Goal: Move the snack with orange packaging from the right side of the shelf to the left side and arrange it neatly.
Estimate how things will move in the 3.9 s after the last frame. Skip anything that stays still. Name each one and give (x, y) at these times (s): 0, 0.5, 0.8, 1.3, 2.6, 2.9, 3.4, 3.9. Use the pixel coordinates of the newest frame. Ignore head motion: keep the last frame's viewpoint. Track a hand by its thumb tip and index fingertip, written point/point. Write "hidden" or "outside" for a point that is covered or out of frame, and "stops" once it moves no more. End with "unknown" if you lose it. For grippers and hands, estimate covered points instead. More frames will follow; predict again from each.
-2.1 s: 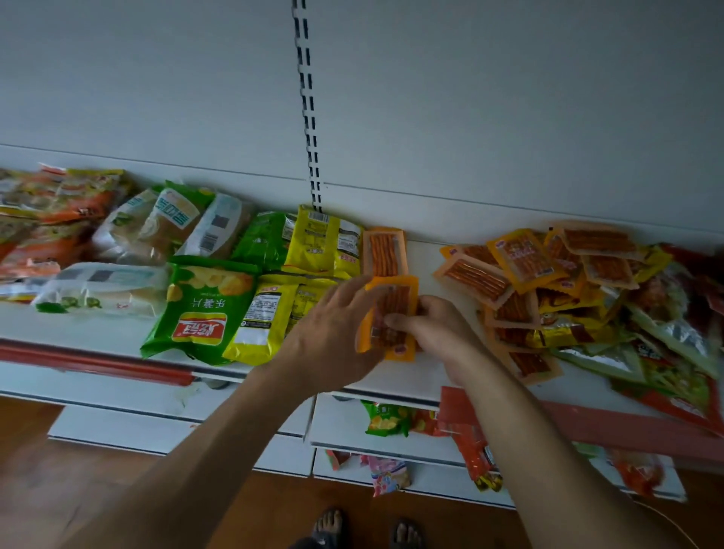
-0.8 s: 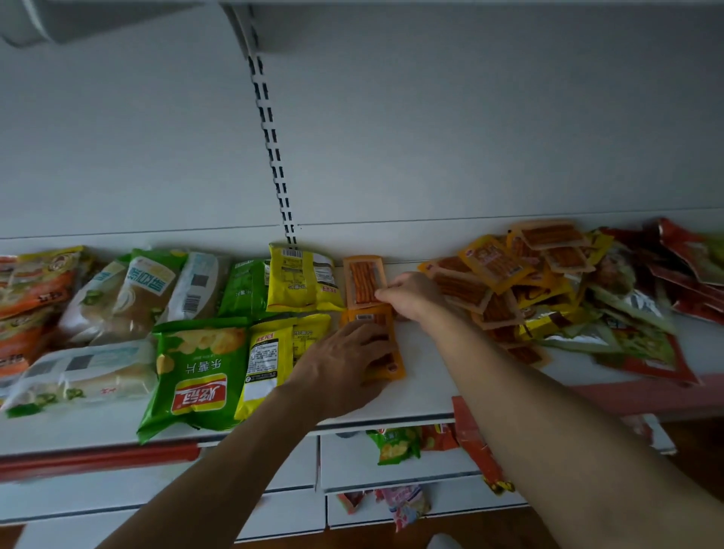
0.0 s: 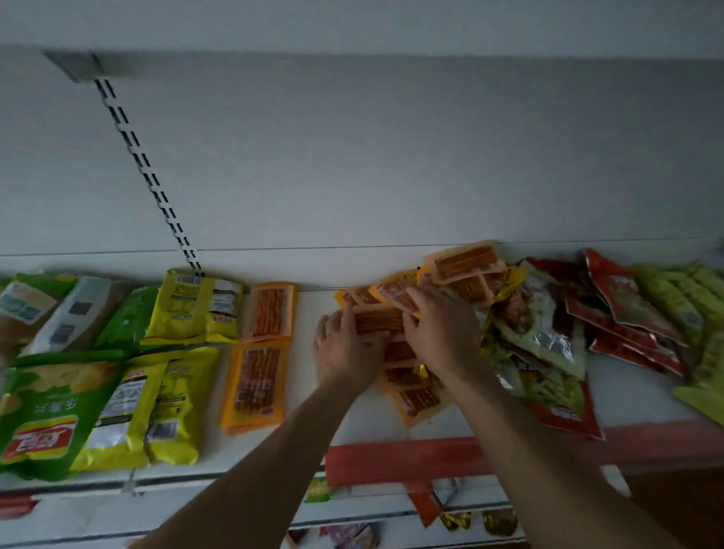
pale orange snack stick packet: (377, 320) (409, 277) (379, 299) (395, 332) (271, 312) stops
orange snack stick packet: (398, 292) (413, 294) (422, 295) (437, 297) (332, 309) (313, 312) (306, 316) (313, 313)
left hand: (384, 329)/(345, 300) (380, 290)/(386, 291) (377, 308)/(384, 301) (390, 334)/(388, 305) (278, 328)/(280, 296) (279, 331)/(285, 312) (279, 335)/(285, 314) (279, 340)/(281, 319)
right hand: (404, 305)/(406, 285) (419, 287)/(421, 275) (404, 298)/(402, 297) (453, 261)/(445, 252) (326, 306)/(334, 306) (305, 310)/(324, 308) (302, 314)/(303, 310) (335, 307)/(333, 302)

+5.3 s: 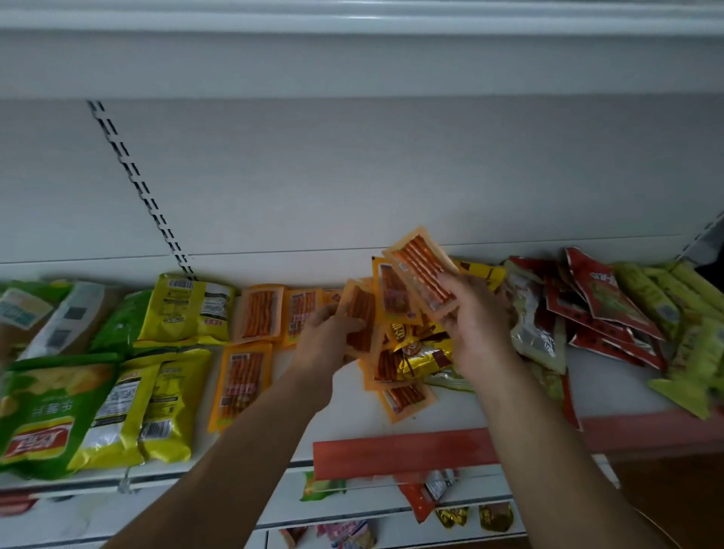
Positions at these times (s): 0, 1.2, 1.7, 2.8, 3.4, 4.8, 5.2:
pale orange snack stick packet: (425, 269) (307, 320) (324, 359) (296, 388) stops
orange snack stick packet: hidden hidden hidden hidden hidden (485, 277) (495, 298)
pale orange snack stick packet: hidden hidden (352, 310) (352, 310) (364, 304) (399, 304) (380, 261)
left hand: (359, 322)/(359, 308) (300, 329)/(301, 315) (313, 363)/(322, 336) (249, 387)/(265, 366) (363, 340)/(359, 318) (385, 314)/(391, 294) (379, 278)/(371, 271)
right hand: (437, 274)/(429, 272) (315, 334)/(313, 329) (335, 358)/(332, 346) (301, 354)/(315, 346) (368, 316)/(386, 280) (488, 254)/(488, 264) (505, 268)/(497, 282)

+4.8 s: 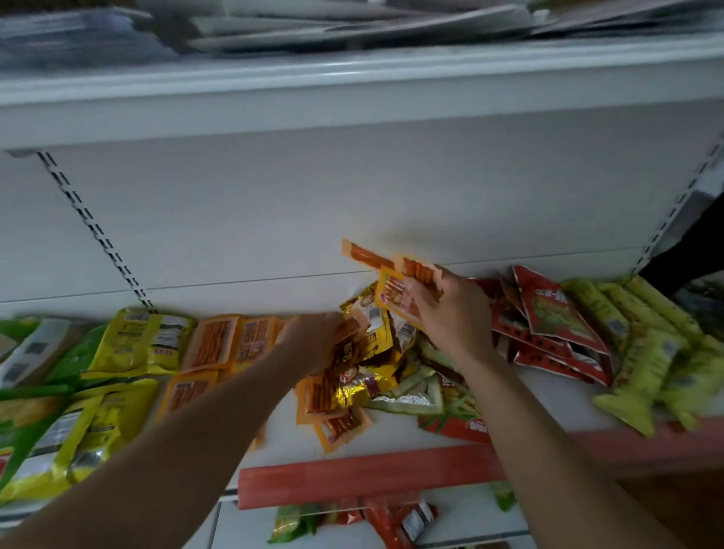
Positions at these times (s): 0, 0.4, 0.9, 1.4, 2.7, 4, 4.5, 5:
orange snack stick packet: (402, 297) (409, 316) (340, 362) (261, 365) (207, 394) (235, 411) stops
pale orange snack stick packet: (345, 328) (317, 287) (303, 296) (190, 358) (57, 394) (88, 371) (153, 377) (219, 332)
pale orange snack stick packet: hidden hidden hidden hidden outside (35, 362) (111, 352) (108, 345)
orange snack stick packet: hidden hidden hidden hidden hidden (6, 395) (79, 368) (77, 347)
orange snack stick packet: hidden hidden hidden hidden hidden (110, 345) (149, 333) (175, 307)
left hand: (331, 339)/(340, 319) (318, 303)/(312, 296) (320, 301)/(336, 299) (221, 348)/(254, 349) (77, 389)/(79, 373) (68, 377)/(84, 359) (122, 369)/(143, 360) (127, 339)/(139, 333)
right hand: (409, 274)/(414, 285) (424, 287)/(421, 301) (345, 324)/(337, 326) (268, 333)/(264, 339) (218, 370)/(201, 366) (207, 336)/(211, 335) (175, 357)/(171, 341) (217, 309)/(215, 298)

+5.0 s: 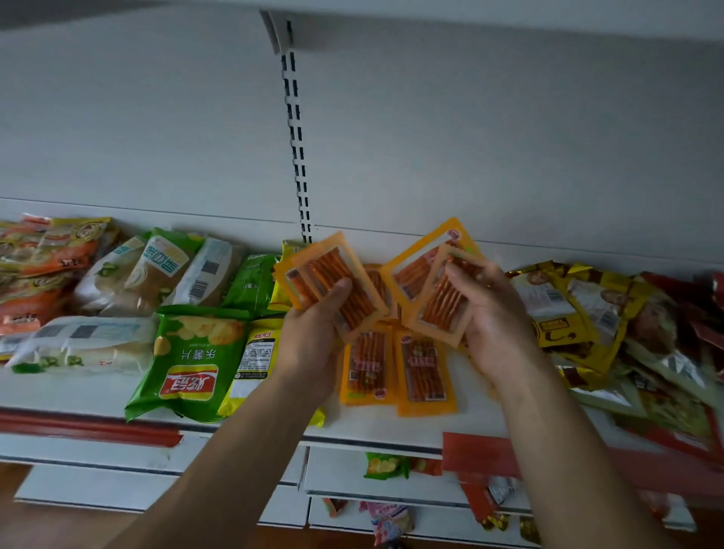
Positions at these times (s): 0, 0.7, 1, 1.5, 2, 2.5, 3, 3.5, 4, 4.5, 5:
pale orange snack stick packet: (446, 294) (445, 302) (451, 304) (468, 325) (423, 371) (414, 370) (410, 374) (413, 378) (421, 367) stops
pale orange snack stick packet: (337, 288) (381, 288) (383, 294) (381, 294) stops
orange snack stick packet: (301, 283) (362, 257) (369, 259) (365, 288) (376, 358) (370, 353) (379, 375) (379, 384) (377, 367) stops
orange snack stick packet: (425, 263) (418, 299) (421, 298) (421, 298) (421, 298) (421, 298) (418, 292) stops
left hand: (351, 284)/(356, 279) (387, 279)/(361, 272) (381, 279)/(346, 267) (366, 286)/(366, 290) (383, 355)/(356, 304) (391, 374)/(365, 329) (391, 325)/(387, 290) (390, 324)/(388, 297) (434, 320)/(437, 295) (507, 371)/(503, 323) (488, 324)/(480, 298)
right hand: (443, 268)/(442, 257) (428, 281)/(434, 279) (430, 280)/(443, 282) (469, 291)/(464, 289) (421, 343)/(438, 319) (407, 354)/(412, 342) (407, 325)/(413, 291) (399, 314)/(403, 291) (472, 337)/(475, 326) (496, 396)/(505, 357) (508, 394)/(507, 356)

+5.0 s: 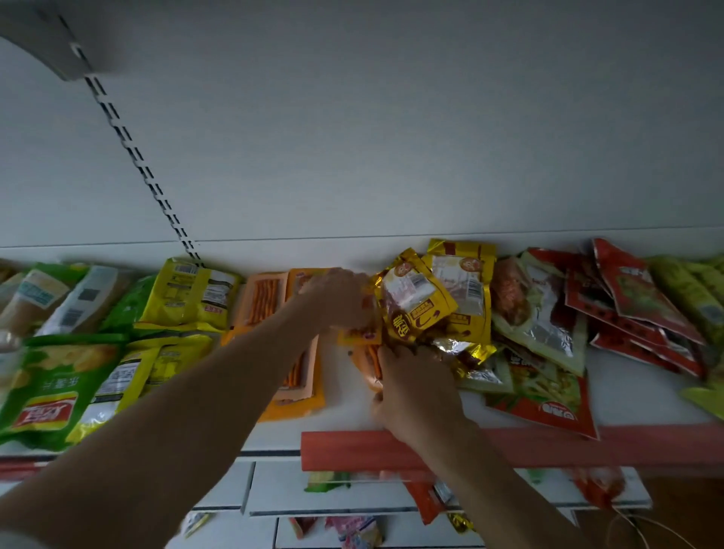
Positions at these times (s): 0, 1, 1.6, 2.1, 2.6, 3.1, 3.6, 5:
orange snack stick packet: (360, 311) (369, 274) (318, 281) (231, 305) (162, 313) (182, 322) (162, 342) (263, 289)
pale orange snack stick packet: (370, 364) (379, 340) (402, 276) (260, 304) (323, 328) (302, 354) hidden (306, 356)
pale orange snack stick packet: hidden hidden hidden (251, 307) (212, 323) (233, 337) (255, 364) (252, 375)
left hand: (368, 317)/(368, 293) (374, 287)/(366, 244) (343, 276)/(338, 268) (264, 309)/(284, 305) (194, 314)/(203, 302) (215, 328)/(225, 318) (161, 325)/(171, 320) (271, 294)/(265, 271)
right hand: (374, 385)/(378, 347) (401, 370)/(387, 327) (404, 288)/(398, 279) (251, 344)/(250, 301) (311, 327)/(313, 311) (275, 327)/(302, 302) (235, 351)/(255, 345) (295, 289)/(319, 289)

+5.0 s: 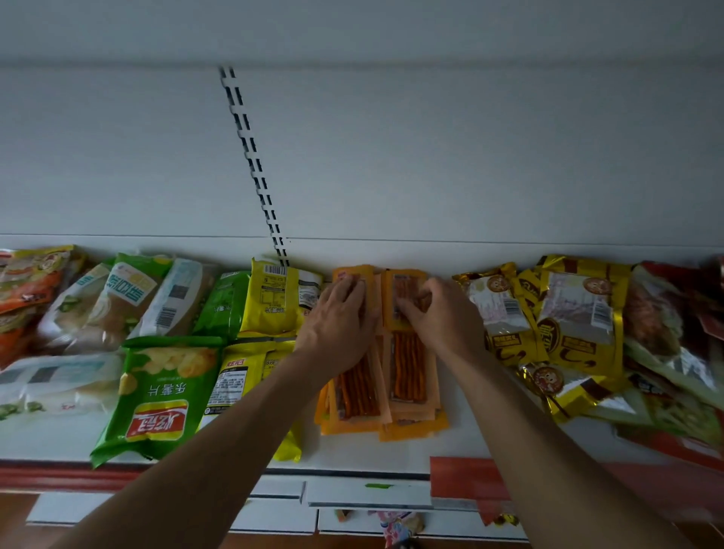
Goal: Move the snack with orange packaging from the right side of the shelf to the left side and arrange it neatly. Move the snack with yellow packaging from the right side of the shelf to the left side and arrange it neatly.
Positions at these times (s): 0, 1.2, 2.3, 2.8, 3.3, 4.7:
yellow foil snack pouch: (498, 314) (498, 314) (514, 311) (530, 336) (520, 350) (485, 294)
yellow foil snack pouch: (580, 312) (580, 312) (572, 309) (582, 319) (630, 294) (508, 323)
left hand: (376, 303)/(362, 275) (367, 349)/(368, 313) (552, 338)/(501, 309) (570, 353)/(487, 303) (523, 359)/(512, 342) (508, 308)/(533, 302)
right hand: (397, 297)/(418, 296) (396, 330)/(396, 305) (613, 353)/(653, 312) (641, 366)/(660, 339) outside (615, 355)/(612, 352)

